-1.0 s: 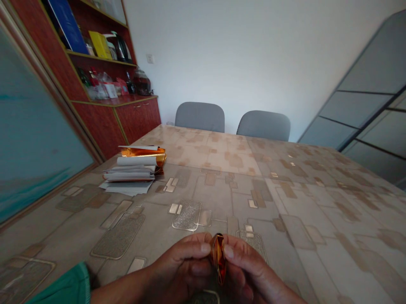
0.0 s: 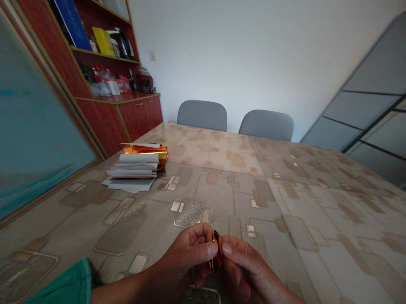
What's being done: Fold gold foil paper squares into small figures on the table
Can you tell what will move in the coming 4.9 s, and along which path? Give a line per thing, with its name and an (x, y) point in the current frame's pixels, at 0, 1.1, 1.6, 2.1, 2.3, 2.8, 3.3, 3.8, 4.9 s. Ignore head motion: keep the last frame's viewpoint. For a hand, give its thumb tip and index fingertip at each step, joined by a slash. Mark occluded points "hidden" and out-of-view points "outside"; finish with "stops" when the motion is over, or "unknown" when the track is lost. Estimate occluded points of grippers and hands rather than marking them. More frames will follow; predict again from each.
folded gold foil paper figure: (217, 253) (218, 252) (218, 251) (218, 248) (218, 249) (218, 249) (219, 250) (220, 249) (223, 246)
left hand: (219, 245)/(212, 250) (217, 241)/(215, 248) (215, 245)/(213, 250) (214, 238)/(214, 240) (215, 242)/(214, 243) (218, 240)/(211, 246) (222, 244)/(212, 245) (223, 247)/(215, 243) (218, 242)/(218, 241)

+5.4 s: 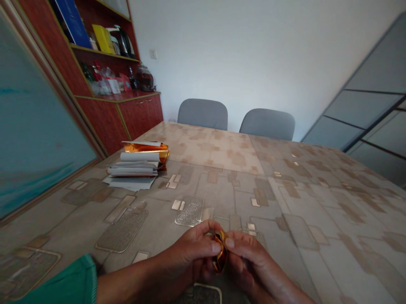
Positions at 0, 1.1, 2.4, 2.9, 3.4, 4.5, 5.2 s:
folded gold foil paper figure: (220, 252) (221, 231) (219, 258) (220, 256) (221, 252) (223, 247) (222, 248)
left hand: (225, 247)/(221, 236) (221, 234)/(220, 226) (225, 259)/(222, 244) (225, 250)/(223, 241) (225, 242)/(225, 239) (223, 254)/(226, 238) (217, 247)/(226, 231)
right hand: (227, 238)/(238, 270) (230, 229)/(228, 234) (226, 248)/(235, 273) (229, 246)/(238, 271) (230, 245)/(239, 268) (232, 242)/(230, 256) (225, 261)/(225, 233)

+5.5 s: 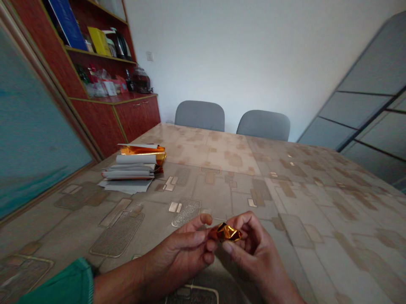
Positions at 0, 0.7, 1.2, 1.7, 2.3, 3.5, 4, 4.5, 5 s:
folded gold foil paper figure: (225, 233) (220, 239) (218, 234) (219, 248) (218, 252) (212, 272) (215, 260) (215, 257) (215, 253)
left hand: (208, 239)/(210, 224) (217, 240)/(217, 224) (215, 236)/(222, 222) (217, 243)/(221, 226) (218, 247)/(225, 231) (215, 266)/(224, 263) (215, 256)/(223, 247) (216, 255)/(223, 246) (214, 247)/(215, 242)
right hand: (222, 244)/(235, 237) (219, 248)/(219, 256) (219, 252)/(211, 242) (225, 237)/(228, 239) (230, 230)/(228, 240) (226, 271)/(228, 276) (223, 261)/(226, 273) stops

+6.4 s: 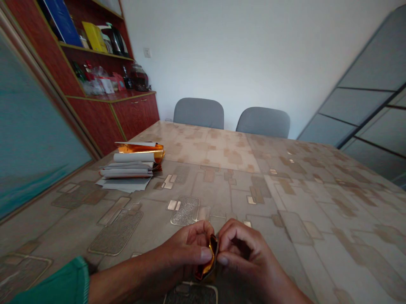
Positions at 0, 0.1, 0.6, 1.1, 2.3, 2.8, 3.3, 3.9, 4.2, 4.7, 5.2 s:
folded gold foil paper figure: (209, 258) (211, 258) (213, 259) (213, 260) (227, 260) (224, 256) (221, 269) (219, 267) (220, 263) (221, 273) (220, 246)
left hand: (213, 256)/(212, 243) (215, 256)/(211, 242) (216, 257)/(211, 239) (217, 260)/(211, 243) (214, 264)/(213, 246) (214, 254)/(213, 242) (216, 270)/(224, 245) (216, 255)/(216, 244) (216, 249)/(211, 256) (219, 265)/(223, 256) (216, 242)/(217, 232)
right hand: (216, 257)/(223, 257) (217, 256)/(224, 250) (218, 258)/(221, 251) (219, 265)/(223, 271) (237, 258)/(230, 264) (232, 259)/(224, 264) (230, 270)/(218, 272) (225, 268)/(217, 275) (228, 261)/(224, 268) (227, 272)/(222, 278) (227, 248)/(229, 244)

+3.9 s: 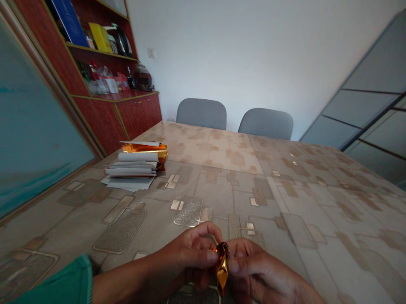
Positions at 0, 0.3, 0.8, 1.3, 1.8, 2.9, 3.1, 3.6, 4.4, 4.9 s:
folded gold foil paper figure: (222, 268) (223, 264) (225, 274) (223, 247) (224, 237) (222, 234) stops
left hand: (220, 256)/(220, 245) (220, 250)/(215, 257) (223, 266)/(226, 258) (220, 243)/(220, 233) (223, 254)/(221, 235) (217, 236)/(219, 226) (218, 236)/(218, 232) (216, 234)/(217, 231) (216, 233)/(218, 230) (214, 232)/(215, 228)
right hand: (228, 269)/(220, 276) (231, 262)/(227, 270) (231, 273)/(225, 279) (231, 250)/(232, 245) (227, 245)/(230, 248) (226, 247)/(220, 248) (226, 244)/(219, 247) (221, 254)/(212, 248) (225, 252)/(218, 249) (227, 256)/(219, 245)

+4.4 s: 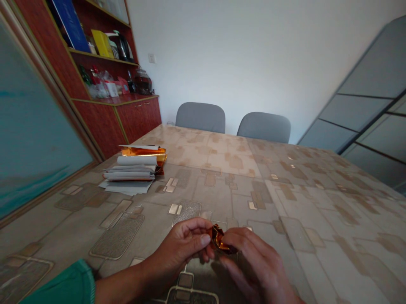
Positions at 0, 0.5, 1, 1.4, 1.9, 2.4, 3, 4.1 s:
left hand: (214, 237)/(216, 234) (211, 236)/(213, 233) (214, 236)/(215, 232) (215, 240)/(214, 229) (210, 241)/(218, 246) (209, 243)/(216, 246) (214, 240)/(223, 249) (215, 237)/(229, 241)
right hand: (223, 257)/(215, 254) (224, 261)/(217, 250) (220, 254)/(213, 248) (222, 247)/(218, 245) (220, 254)/(212, 255) (220, 255)/(213, 256) (221, 257)/(213, 250) (222, 260)/(219, 245)

